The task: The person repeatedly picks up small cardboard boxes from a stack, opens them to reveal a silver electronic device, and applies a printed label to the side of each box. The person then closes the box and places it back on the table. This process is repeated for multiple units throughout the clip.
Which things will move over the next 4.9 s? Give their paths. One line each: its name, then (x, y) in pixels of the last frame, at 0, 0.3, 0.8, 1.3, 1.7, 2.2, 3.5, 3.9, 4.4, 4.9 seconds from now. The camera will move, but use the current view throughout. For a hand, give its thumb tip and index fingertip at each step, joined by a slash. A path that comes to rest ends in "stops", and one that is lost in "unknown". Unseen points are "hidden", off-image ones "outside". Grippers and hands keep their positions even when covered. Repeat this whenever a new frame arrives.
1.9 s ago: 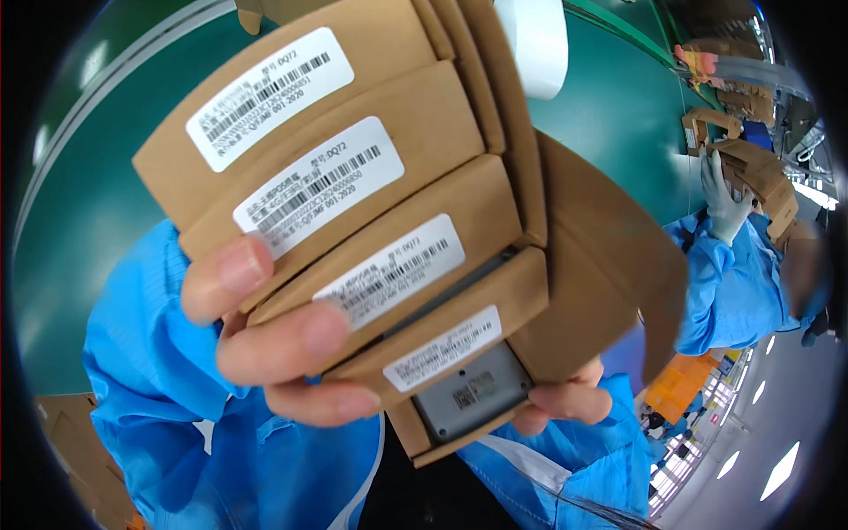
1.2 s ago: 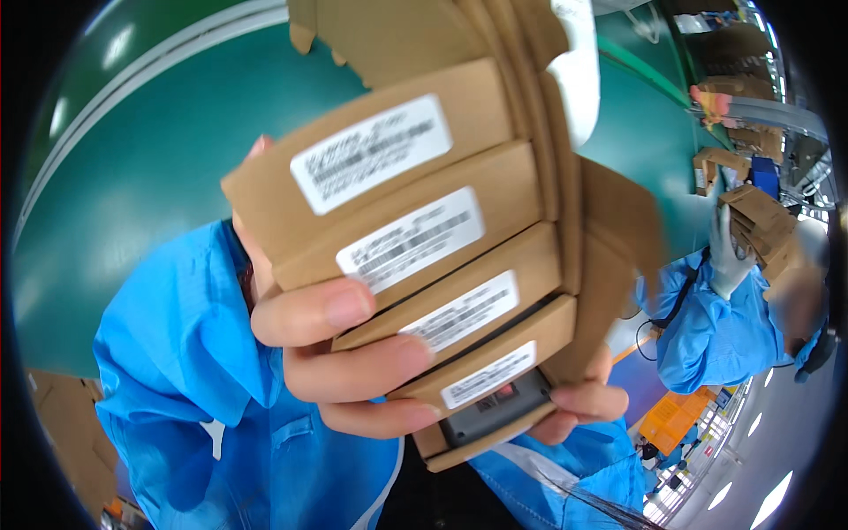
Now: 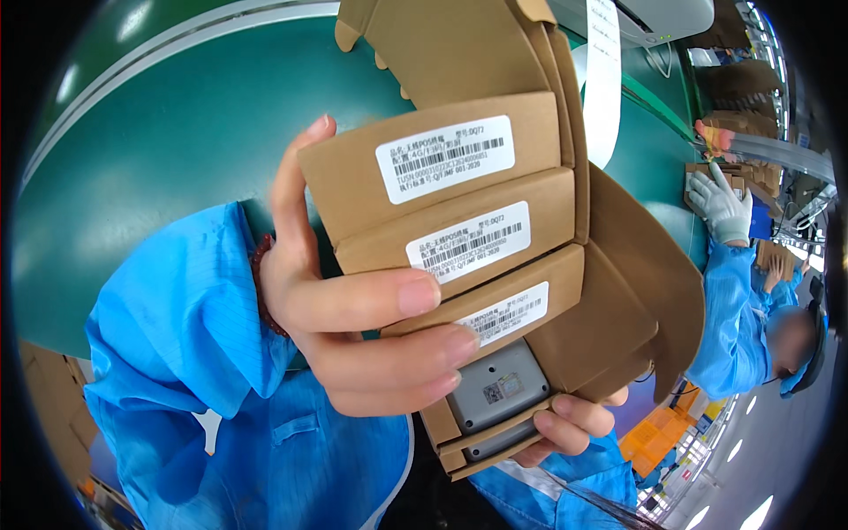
stack of five open cardboard boxes: (484, 272) (445, 272) (367, 214) hidden outside outside hidden hidden hidden hidden
stack of five open cardboard boxes: hidden hidden hidden (714, 156) (714, 156) (714, 156) (529, 296) (473, 293) (461, 289) (482, 259)
left hand: (430, 342)/(445, 340) (422, 353)/(435, 383) (370, 322)/(376, 379) unknown
right hand: (552, 466)/(538, 427) (587, 379)/(714, 250) (291, 61)/(332, 25) unknown

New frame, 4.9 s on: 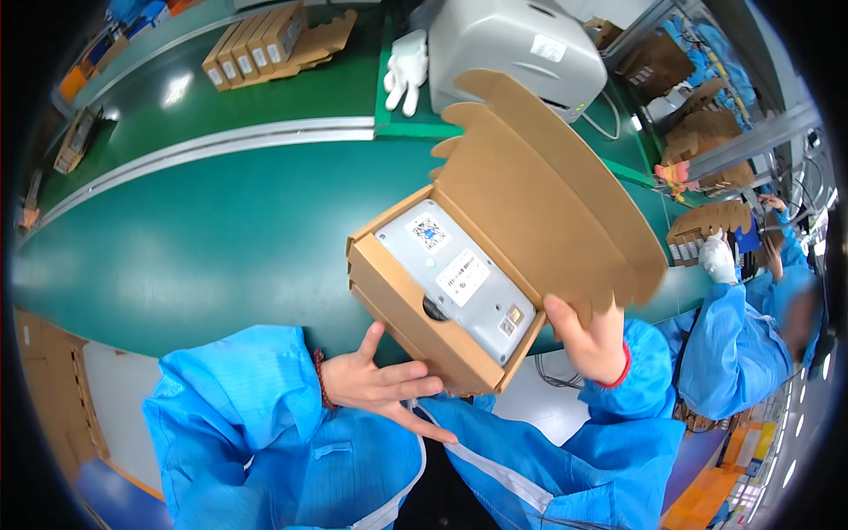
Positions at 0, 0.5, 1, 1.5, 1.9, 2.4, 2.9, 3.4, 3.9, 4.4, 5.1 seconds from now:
stack of five open cardboard boxes: (450, 298) (461, 317) (447, 306) (447, 312) (430, 312) (447, 309) (461, 301) (463, 294) (471, 293) (463, 294) (460, 296)
white barcode label: hidden hidden hidden (530, 151) (535, 167) (508, 185) (449, 240) (447, 232) (452, 223) (441, 253) (440, 258)
left hand: (433, 413)/(454, 439) (426, 403)/(454, 381) (438, 375)/(447, 355) (429, 359)/(445, 367) (387, 363)/(405, 356) (428, 366)/(449, 372) (454, 359)/(475, 355) (456, 353)/(475, 349) (459, 349)/(480, 345) (442, 345)/(465, 343) (444, 350)/(464, 350)
right hand: (556, 292)/(552, 269) (522, 230)/(523, 260) (552, 162)/(555, 151) (542, 157)/(541, 147) (552, 177)/(557, 173) (542, 197)/(557, 177) (482, 234)/(488, 221) (483, 225)/(488, 215) (491, 216)/(509, 187) (535, 159)/(538, 124) (574, 209)/(575, 201)

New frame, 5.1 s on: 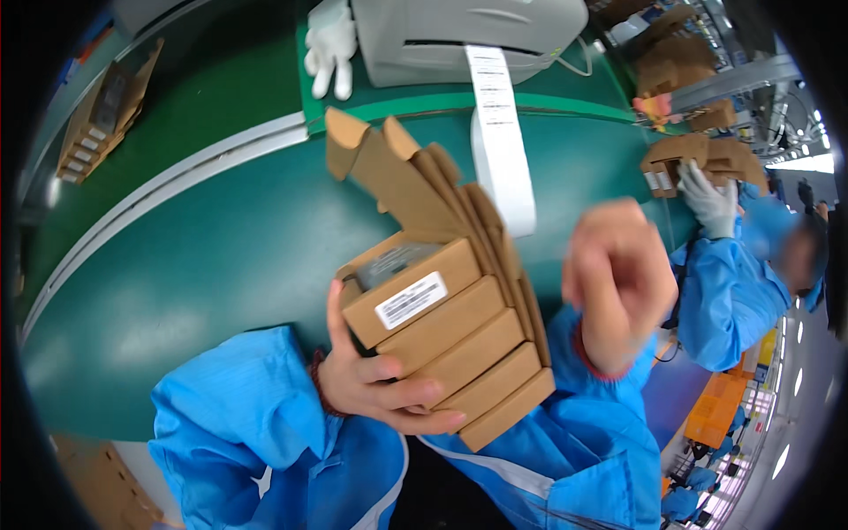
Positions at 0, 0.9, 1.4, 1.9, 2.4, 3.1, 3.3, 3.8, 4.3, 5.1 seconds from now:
stack of five open cardboard boxes: (444, 338) (447, 319) (464, 316) (460, 313) (458, 309) (454, 308) (467, 309) (460, 302) (475, 299) (476, 277)
white label backing strip: (501, 139) (501, 139) (501, 139) (513, 119) (515, 131) (515, 131) (515, 131) (510, 135) (523, 126) (525, 118)
white barcode label: (411, 301) (430, 293) (426, 278) (419, 273) (428, 270) (423, 268) (421, 263) (404, 253) (422, 242) (438, 229)
white barcode label: hidden (437, 328) (453, 311) (448, 308) (458, 307) (454, 305) (451, 299) (431, 287) (451, 280) (470, 270)
white barcode label: hidden hidden hidden (520, 107) (508, 340) (491, 319) (477, 333) (456, 321) (478, 316) (500, 307)
white barcode label: hidden hidden hidden hidden hidden hidden hidden (512, 114) (526, 102) (535, 341)
left hand: (440, 398)/(461, 413) (457, 386)/(477, 399) (455, 378)/(478, 388) (455, 374)/(476, 385) (470, 384)/(483, 390) (463, 368)/(482, 379) (460, 355)/(483, 373) (446, 384)/(462, 363) (463, 349)/(485, 362) (482, 350)/(507, 360)
right hand: (574, 247)/(576, 243) (490, 327)/(477, 299) (525, 122)/(528, 90) (545, 114)/(544, 109) (533, 325)/(543, 302) (528, 299)/(540, 269) (565, 158)/(579, 125) (514, 122)/(515, 109) (541, 107)/(540, 97) (558, 330)/(573, 313)

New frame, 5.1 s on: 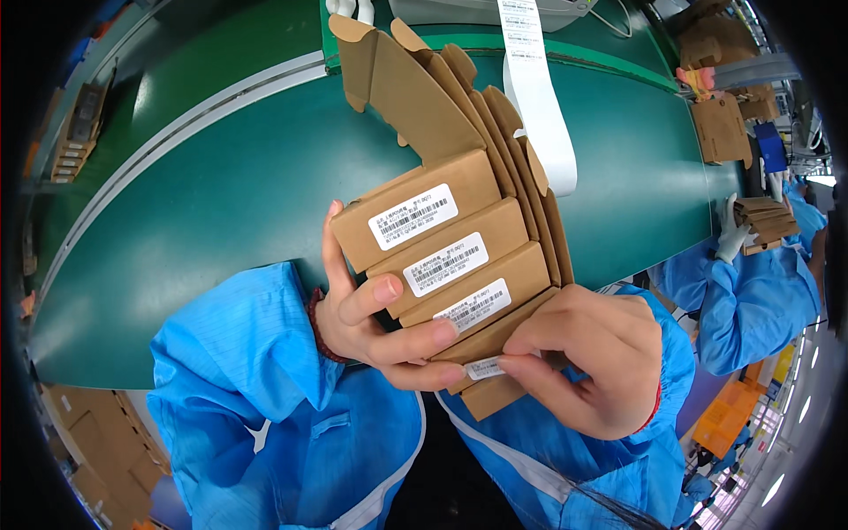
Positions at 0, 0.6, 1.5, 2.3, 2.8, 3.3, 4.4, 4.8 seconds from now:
stack of five open cardboard boxes: (450, 272) (460, 274) (453, 268) (464, 226) (452, 272) (468, 249) (496, 247) (483, 247)
white barcode label: (413, 216) (410, 213) (354, 198) (406, 166) (400, 193) (416, 171) (442, 160) (432, 170)
white barcode label: (445, 264) (439, 254) (373, 234) (434, 209) (430, 238) (447, 219) (476, 215) (464, 223)
white barcode label: (473, 306) (465, 292) (392, 270) (462, 252) (459, 281) (474, 265) (506, 265) (494, 268)
white barcode label: (488, 367) (491, 334) (417, 309) (488, 298) (480, 328) (497, 314) (519, 316) (512, 316)
white barcode label: hidden hidden hidden hidden (492, 385) (535, 353) (534, 358) (534, 360)
left hand: (454, 343)/(464, 372) (453, 324)/(459, 350) (404, 340)/(381, 304) (442, 283)/(452, 312) (440, 304)/(443, 348) (455, 290)/(462, 330) (468, 319)/(485, 336) (460, 316)/(476, 344)
right hand: (519, 357)/(535, 346) (560, 277)/(603, 244) (664, 198)/(677, 191) (647, 300)/(666, 280) (508, 383)/(523, 375) (528, 351)/(553, 324) (584, 369)/(581, 366) (590, 312)/(593, 304)

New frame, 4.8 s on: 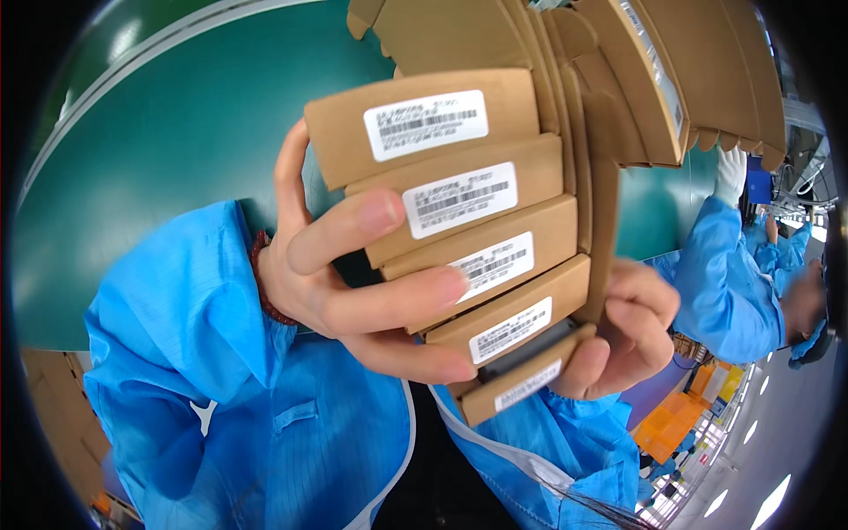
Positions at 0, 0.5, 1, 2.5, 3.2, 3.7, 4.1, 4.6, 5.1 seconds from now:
stack of five open cardboard boxes: (470, 238) (461, 248) (491, 254) hidden hidden hidden hidden hidden hidden
stack of five open cardboard boxes: (643, 86) (643, 86) (643, 86) (643, 86) (643, 86) (643, 86) (587, 77) (606, 124) (592, 243)
white label backing strip: (551, 50) (551, 50) (551, 50) (551, 50) (551, 50) (551, 50) (551, 50) (548, 62) outside
white barcode label: (427, 125) (425, 142) (446, 146) hidden hidden hidden hidden hidden hidden
white barcode label: (460, 200) (458, 216) (478, 221) hidden hidden hidden hidden hidden hidden
white barcode label: (493, 265) (487, 278) (502, 282) hidden hidden hidden hidden hidden hidden
left hand: (437, 323)/(468, 368) (439, 278)/(446, 330) (444, 292)/(450, 332) unknown
right hand: (599, 330)/(606, 320) (601, 327)/(604, 300) (557, 426)/(555, 392) unknown

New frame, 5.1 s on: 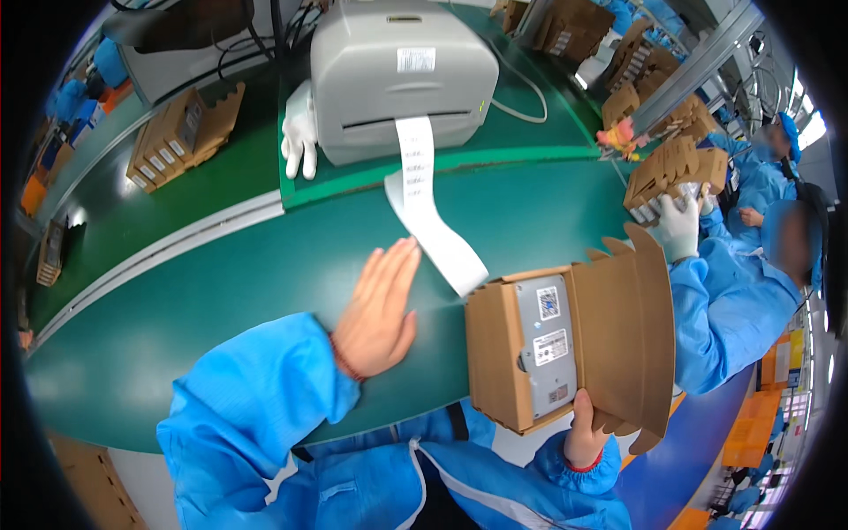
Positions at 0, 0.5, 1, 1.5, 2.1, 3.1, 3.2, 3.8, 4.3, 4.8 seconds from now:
stack of five open cardboard boxes: (533, 347) (375, 387) (383, 383) (384, 361) (383, 385) (398, 341) (394, 344) (389, 336) (392, 334) (401, 335)
white label backing strip: (427, 219) (427, 219) (427, 219) (427, 219) (427, 219) (462, 163) (388, 163) stops
white barcode label: hidden hidden hidden hidden hidden hidden (494, 185) (332, 287) (341, 288) (385, 301)
left hand: (405, 311)/(417, 252) (393, 463)/(390, 469) (382, 467)/(401, 486) (396, 458)/(419, 487) (392, 430)/(395, 448) (399, 400)/(402, 394) (395, 399)/(398, 393) (397, 391)/(401, 385) (400, 387)/(405, 382) (404, 388)/(407, 379)
right hand: (575, 396)/(586, 376) (456, 418)/(451, 378) (446, 415)/(447, 369) (480, 368)/(474, 350) (415, 219)/(407, 227) (513, 175)/(509, 165) (508, 185)/(507, 183) (357, 274)/(355, 261) (371, 268)/(376, 248) (472, 148)/(477, 123)

